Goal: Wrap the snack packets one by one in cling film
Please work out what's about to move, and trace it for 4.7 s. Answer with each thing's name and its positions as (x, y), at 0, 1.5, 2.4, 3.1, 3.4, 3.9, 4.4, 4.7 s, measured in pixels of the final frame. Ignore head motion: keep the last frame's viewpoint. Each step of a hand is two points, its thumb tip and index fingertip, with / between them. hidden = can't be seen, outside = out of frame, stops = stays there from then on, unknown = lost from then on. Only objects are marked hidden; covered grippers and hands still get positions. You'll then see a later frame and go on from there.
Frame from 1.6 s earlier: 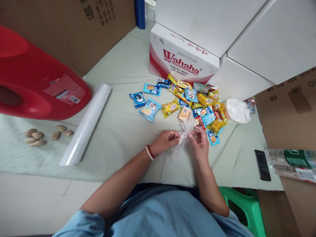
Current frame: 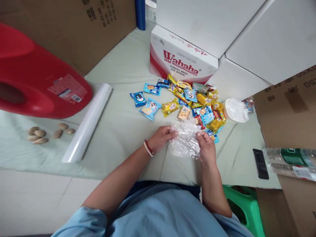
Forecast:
clear cling film sheet: (185, 140) (180, 136) (178, 139) (184, 138) (179, 140) (190, 148) (191, 142) (190, 151)
left hand: (180, 134)/(176, 136) (179, 133)/(175, 141) (177, 134)/(172, 137) (178, 134)/(174, 133) (178, 130)/(172, 130) (182, 149)/(181, 132) (179, 129)/(181, 134) (180, 156)/(180, 152)
right hand: (197, 133)/(196, 135) (183, 135)/(184, 138) (181, 141)/(183, 139) (196, 136)/(196, 137) (187, 136)/(187, 136) (215, 143)/(213, 144) (212, 153)/(218, 140) (203, 147)/(201, 147)

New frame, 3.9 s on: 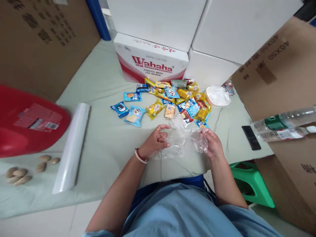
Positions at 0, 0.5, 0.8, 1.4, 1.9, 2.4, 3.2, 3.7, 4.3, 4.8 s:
clear cling film sheet: (181, 142) (184, 135) (187, 146) (171, 151) (169, 146) (175, 145) (175, 152) (169, 158) (173, 160) (167, 156)
left hand: (172, 145)/(169, 130) (165, 128)/(171, 132) (172, 151)/(174, 148) (148, 149)/(143, 146) (137, 152)/(147, 164) (154, 152)/(149, 157) (145, 156)/(138, 157) (130, 173)/(117, 171) (156, 155)/(157, 142) (143, 155)/(143, 143)
right hand: (202, 130)/(202, 132) (202, 141)/(205, 127) (192, 137)/(191, 138) (191, 138)/(192, 140) (184, 140)/(185, 143) (193, 141)/(194, 142) (198, 144)/(198, 145) (192, 142)/(194, 145) (191, 161)/(194, 161) (176, 128)/(176, 125)

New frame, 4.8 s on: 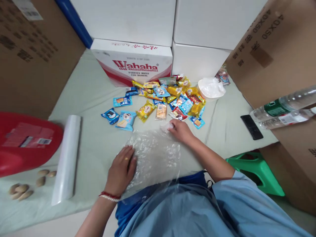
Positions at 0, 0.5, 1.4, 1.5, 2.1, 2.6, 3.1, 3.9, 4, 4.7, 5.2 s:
crumpled piece of cling film: (167, 127) (215, 82) hidden hidden hidden hidden hidden hidden hidden hidden hidden
yellow and dark brown snack bar: hidden hidden hidden (170, 88) (157, 140) (159, 143) stops
yellow snack bar with colorful print: hidden hidden hidden hidden (159, 143) (162, 155) stops
long yellow snack bar: hidden hidden hidden hidden hidden hidden (165, 120) (160, 147) stops
yellow cake packet: (146, 111) (146, 111) (146, 111) (146, 111) (146, 111) (146, 111) (148, 122) (142, 148) (140, 147) (178, 133) (183, 107)
left hand: (136, 158)/(137, 147) (139, 150)/(142, 142) (142, 152)/(143, 140) (147, 152)/(144, 140) (150, 150)/(148, 139) (139, 158)/(139, 146) (139, 158)/(140, 145) (143, 157)/(137, 150) (139, 154)/(136, 149) (151, 177)/(146, 159) (136, 191)/(142, 178)
right hand: (169, 128)/(169, 124) (210, 81)/(213, 78) (173, 98)/(170, 91) (170, 92)/(170, 92) (159, 145)/(157, 136) (156, 105)/(158, 102) (172, 121)/(173, 119) (170, 146)/(166, 144) (173, 143)/(170, 143) (179, 129)/(181, 128) (190, 141)/(187, 135)

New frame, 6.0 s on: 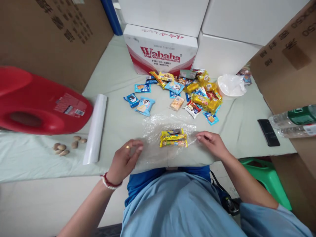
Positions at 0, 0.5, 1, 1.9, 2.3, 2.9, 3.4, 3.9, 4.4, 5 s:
clear cling film sheet: (169, 137) (169, 131) (169, 130) (165, 137) (167, 138) (172, 141) (173, 141) (169, 140) (174, 139) (176, 139)
left hand: (144, 152)/(144, 146) (144, 138)/(145, 139) (134, 139)/(131, 132) (171, 145)/(177, 139) (156, 155)/(161, 155) (171, 149)/(177, 142) (168, 149)/(177, 142) (162, 147)/(164, 133) (163, 138)/(166, 131) (170, 136)/(167, 133)
right hand: (198, 138)/(195, 138) (194, 129)/(194, 131) (192, 120)/(190, 119) (177, 142)/(171, 141) (175, 146)/(169, 142) (187, 139)/(182, 131) (201, 156)/(194, 153) (177, 147)/(172, 138) (176, 146)/(170, 139) (184, 140)/(178, 135)

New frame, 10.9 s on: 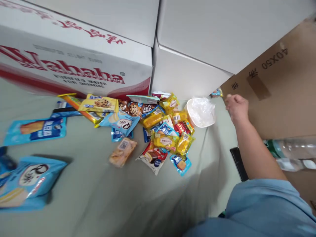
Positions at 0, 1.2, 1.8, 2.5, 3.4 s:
crumpled piece of cling film: hidden (233, 115) (115, 192) (124, 190) (107, 211)
right hand: (227, 96)/(227, 100) (231, 121)/(230, 125) (139, 185)/(147, 178) (136, 192)/(140, 185) (153, 188)/(156, 181)

